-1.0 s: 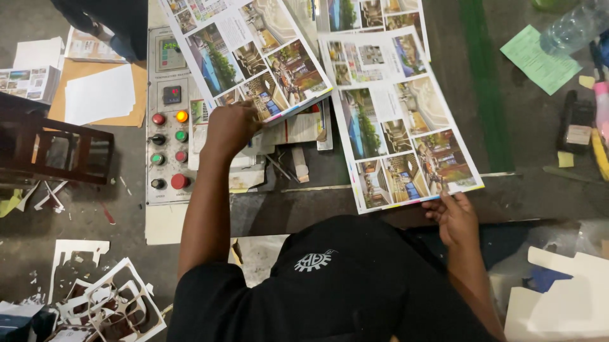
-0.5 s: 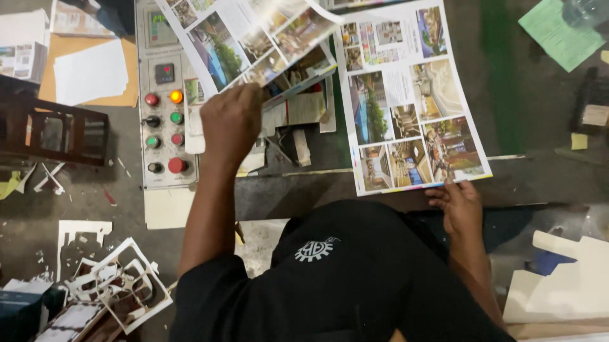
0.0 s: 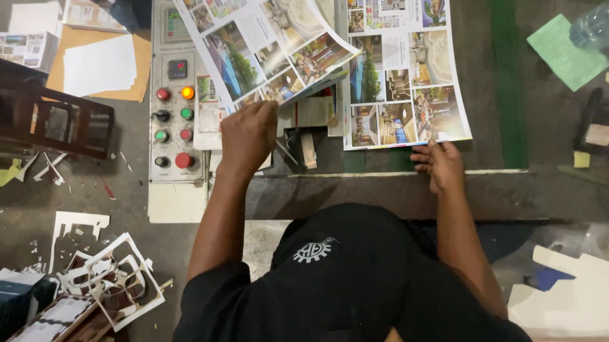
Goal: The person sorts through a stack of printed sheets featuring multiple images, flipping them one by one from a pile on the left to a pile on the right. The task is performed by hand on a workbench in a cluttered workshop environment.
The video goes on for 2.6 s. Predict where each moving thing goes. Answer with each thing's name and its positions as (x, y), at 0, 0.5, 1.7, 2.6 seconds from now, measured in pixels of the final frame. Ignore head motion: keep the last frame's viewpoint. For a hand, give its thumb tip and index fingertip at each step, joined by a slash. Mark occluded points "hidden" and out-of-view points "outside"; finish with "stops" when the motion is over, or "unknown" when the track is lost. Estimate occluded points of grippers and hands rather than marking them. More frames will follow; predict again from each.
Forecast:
printed photo sheet: (402, 59) outside outside hidden
printed photo sheet: (262, 38) (353, 53) (411, 104) (397, 29)
printed photo sheet: hidden (234, 13) (251, 8) (296, 55)
left hand: (272, 113)/(275, 108) (358, 165)/(357, 156) (260, 87)/(259, 90) (319, 145)/(317, 138)
right hand: (432, 142)/(427, 144) (397, 147)/(390, 136) (437, 184)/(435, 179) (393, 146)/(388, 137)

